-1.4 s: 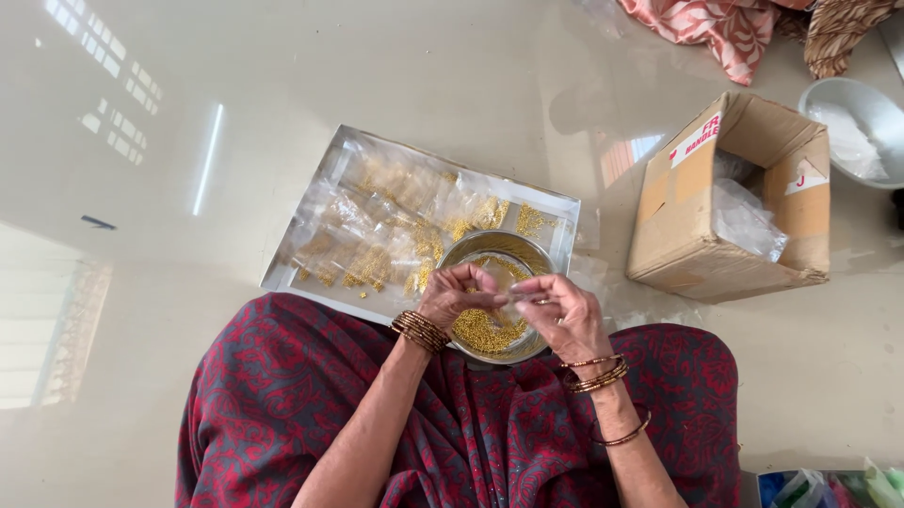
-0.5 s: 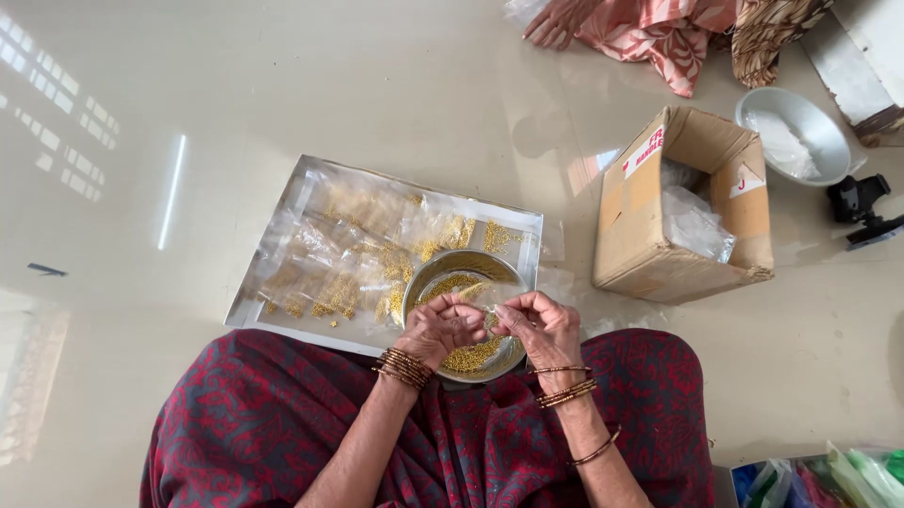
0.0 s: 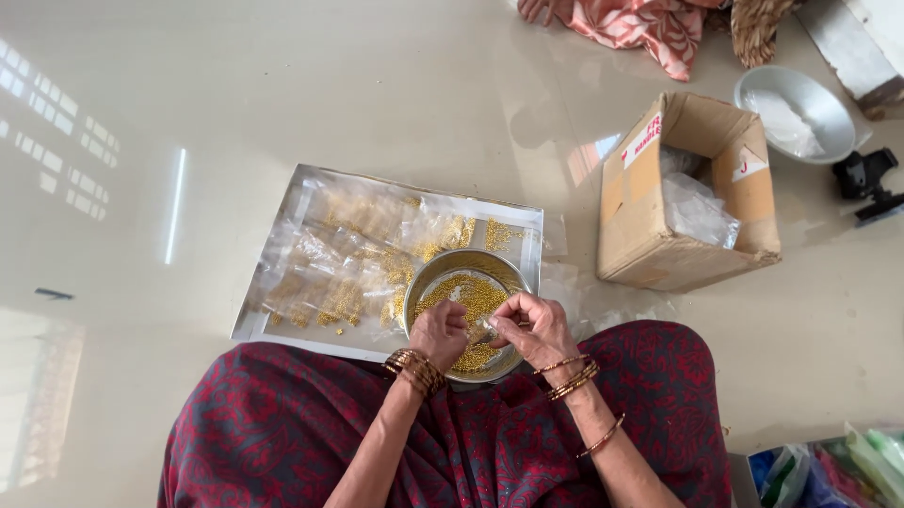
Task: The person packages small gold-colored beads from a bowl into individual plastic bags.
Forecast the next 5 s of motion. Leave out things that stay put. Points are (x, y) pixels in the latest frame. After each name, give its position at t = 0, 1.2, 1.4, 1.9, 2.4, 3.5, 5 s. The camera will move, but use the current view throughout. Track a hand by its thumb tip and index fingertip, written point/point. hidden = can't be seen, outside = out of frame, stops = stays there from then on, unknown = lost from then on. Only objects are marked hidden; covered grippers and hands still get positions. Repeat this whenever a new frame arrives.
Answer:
small clear plastic bead bag: (479, 326) (442, 284) (448, 291) (434, 279) (422, 277) (456, 226) (454, 229)
left hand: (457, 332)/(461, 312) (438, 278)/(433, 306) (446, 285)/(445, 309) (430, 275)/(427, 292) (410, 257)/(416, 277) (448, 202)/(454, 206) (441, 229)/(433, 218)
right hand: (494, 321)/(498, 320) (493, 219)/(519, 205) (519, 230)/(521, 229) (565, 243)/(561, 236) (515, 259)/(522, 237) (516, 251)/(509, 235) (505, 247)/(503, 247)

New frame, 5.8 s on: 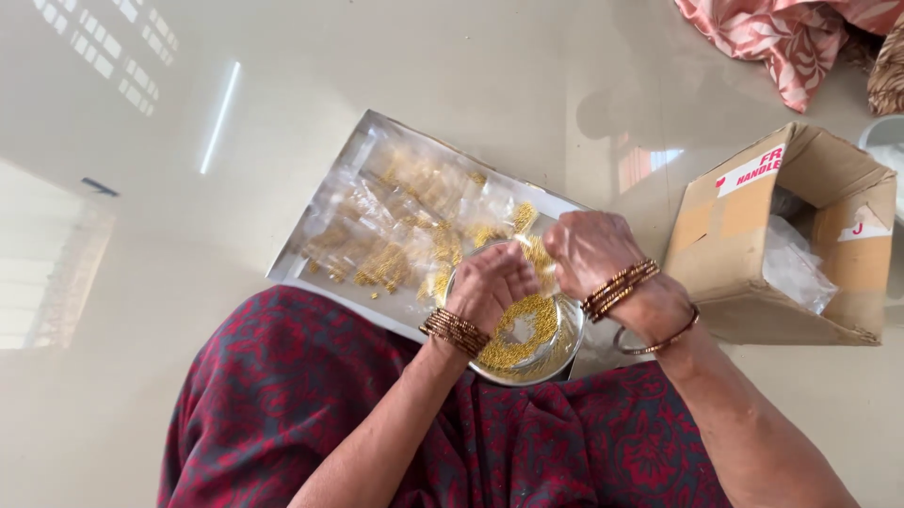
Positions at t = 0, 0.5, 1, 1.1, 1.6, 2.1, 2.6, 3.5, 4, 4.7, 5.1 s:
small clear plastic bead bag: (538, 262) (523, 300) (521, 300) (525, 302) (535, 284) (554, 234) (557, 235) stops
small clear plastic bead bag: hidden hidden hidden hidden hidden hidden hidden hidden (625, 313) (538, 322) (539, 319)
left hand: (511, 250)/(516, 252) (505, 294)/(505, 291) (495, 282)/(513, 284) (501, 288)/(508, 287) (503, 288)/(506, 292) (515, 298)/(524, 301) (514, 295)/(521, 298) (510, 300)/(516, 305) (533, 306)/(536, 308) (521, 312)/(519, 298) (518, 297)/(517, 292)
right hand: (568, 265)/(575, 266) (559, 278)/(575, 266) (543, 296)/(546, 293) (549, 297)/(552, 293) (558, 294)/(559, 294) (565, 223)/(576, 220) (538, 226)/(543, 229) (617, 334)/(620, 318) (657, 311)/(665, 317) (568, 315)/(558, 312) (579, 317)/(569, 313)

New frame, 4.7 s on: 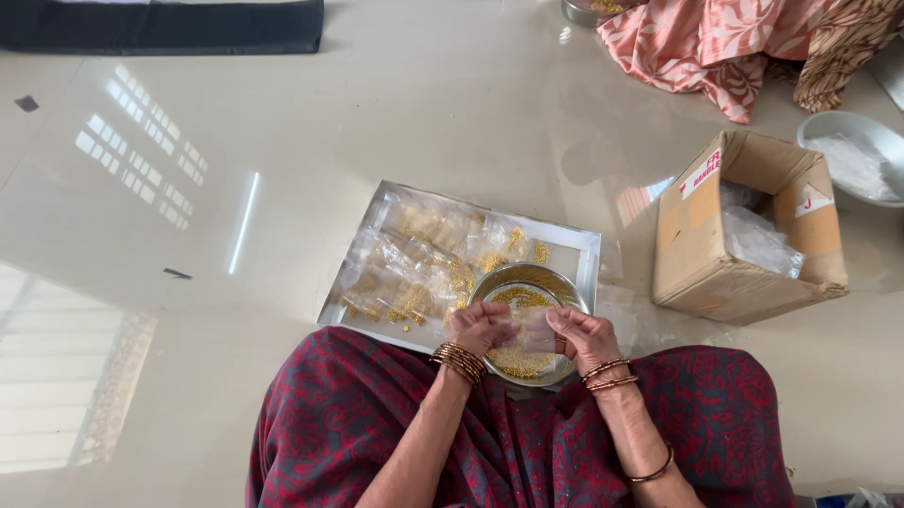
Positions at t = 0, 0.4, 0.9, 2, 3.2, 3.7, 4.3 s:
small clear plastic bead bag: (530, 329) (529, 323) (526, 321) (515, 324) (509, 332) (513, 323) (512, 318)
left hand: (513, 321)/(510, 311) (506, 306)/(505, 304) (498, 296)/(497, 298) (508, 305)/(502, 322) (506, 318)/(502, 324) (501, 315)/(503, 312) (500, 322)/(502, 321)
right hand: (554, 316)/(546, 317) (562, 315)/(554, 315) (556, 314)/(549, 312) (522, 342)/(517, 328) (514, 323)/(526, 322) (521, 322)/(526, 319) (514, 333)/(507, 323)

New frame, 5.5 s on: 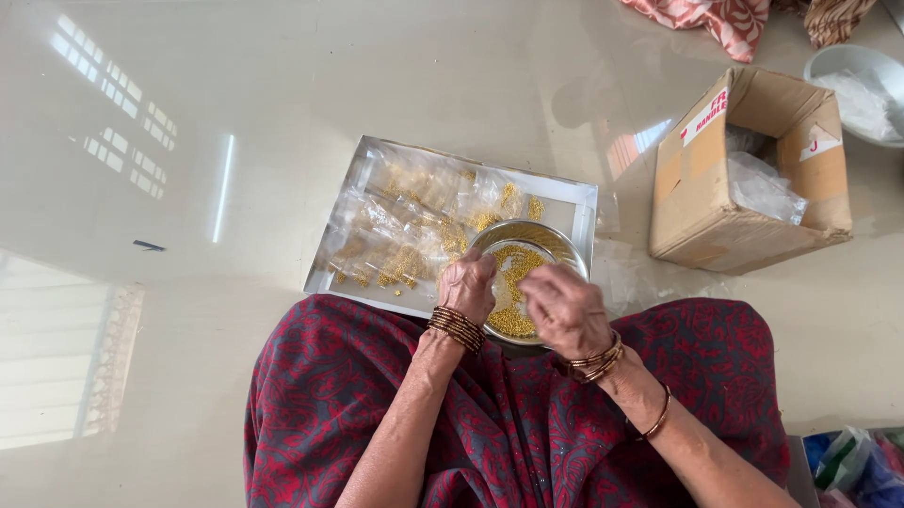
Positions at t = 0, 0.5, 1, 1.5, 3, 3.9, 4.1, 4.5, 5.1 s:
small clear plastic bead bag: (503, 279) (498, 275) (484, 262) (483, 272) hidden hidden hidden (522, 276) (519, 277)
left hand: (483, 277)/(486, 275) (484, 272)/(488, 266) (472, 258)/(470, 263) (472, 262)/(474, 266) (476, 260)/(477, 245) (477, 258)/(476, 252) (467, 263)/(478, 252) (512, 279)/(517, 268) (518, 272)/(514, 267)
right hand: (526, 291)/(521, 286) (499, 324)/(490, 295) (533, 310)/(520, 274) (493, 299)/(483, 281) (491, 325)/(530, 295) (491, 306)/(493, 307) (505, 298)/(505, 300) (532, 268)/(531, 266) (526, 277)/(525, 272)

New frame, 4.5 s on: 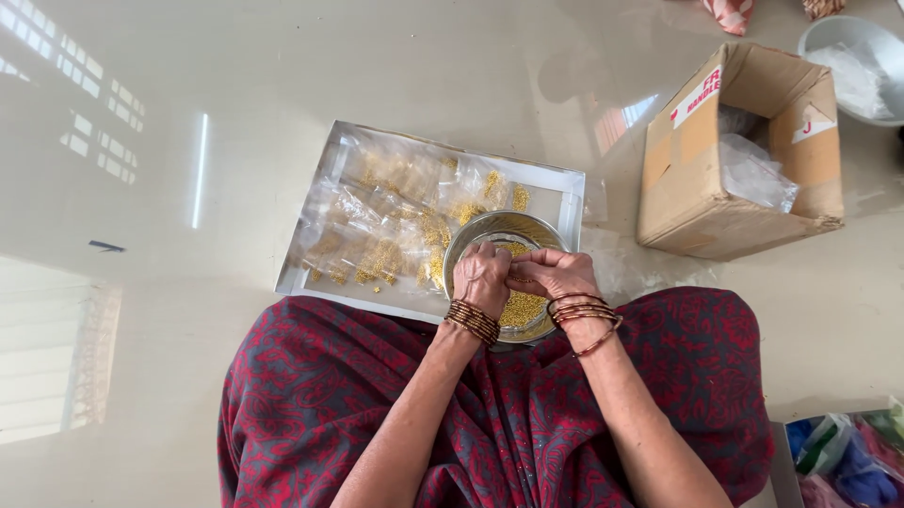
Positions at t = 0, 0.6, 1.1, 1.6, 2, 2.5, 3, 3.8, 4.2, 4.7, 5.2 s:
small clear plastic bead bag: (508, 271) (505, 272) (509, 274) (513, 289) (508, 284) (518, 260) (508, 261) (497, 265) (498, 260) (523, 272) (516, 281)
left hand: (499, 274)/(504, 263) (505, 267)/(500, 262) (506, 264)/(499, 265) (507, 259)/(503, 264) (506, 255)/(500, 260) (488, 249)/(491, 256) (479, 246)/(490, 251) (464, 237)/(477, 248) (461, 244)/(470, 246) (481, 254)/(500, 254) (497, 260)/(507, 274)
right hand: (519, 264)/(518, 262) (513, 273)/(512, 268) (518, 267)/(511, 260) (496, 315)/(523, 283) (515, 288)/(519, 290) (536, 272)/(532, 262) (539, 270)/(541, 263) (525, 291)/(524, 284) (514, 281)/(517, 279) (543, 278)/(538, 273) (535, 278)/(534, 269)

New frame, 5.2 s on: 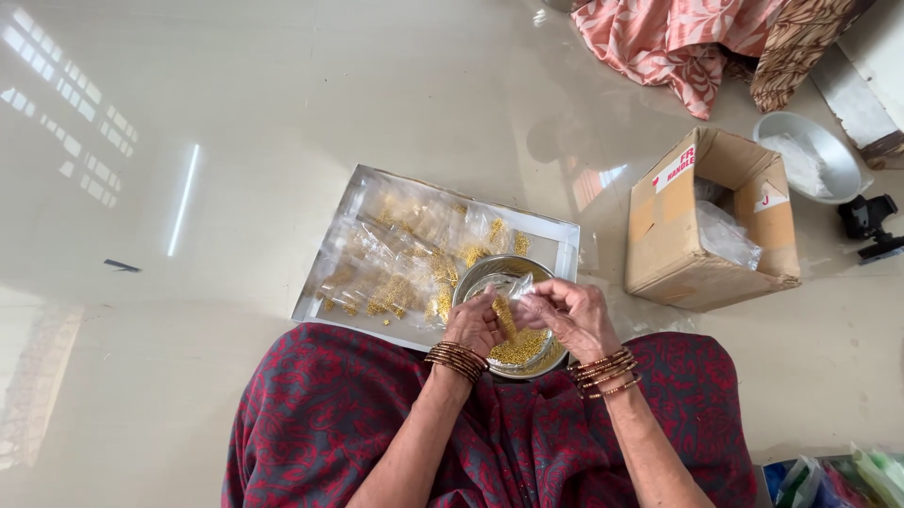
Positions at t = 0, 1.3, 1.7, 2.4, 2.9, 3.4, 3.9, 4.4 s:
small clear plastic bead bag: (510, 303) (508, 310) (507, 309) (501, 306) (487, 301) (475, 306) (491, 307) (495, 307)
left hand: (491, 285)/(499, 299) (496, 285)/(520, 297) (491, 283)/(501, 293) (482, 284)/(494, 284) (462, 277)/(488, 279) (448, 284)/(472, 285) (468, 290)/(486, 287) (469, 289)/(496, 289)
right hand: (530, 298)/(528, 292) (527, 308)/(515, 302) (522, 306)/(512, 301) (518, 312)/(500, 297) (531, 308)/(531, 305) (489, 339)/(487, 342) (509, 307)/(506, 299) (522, 349)/(529, 285)

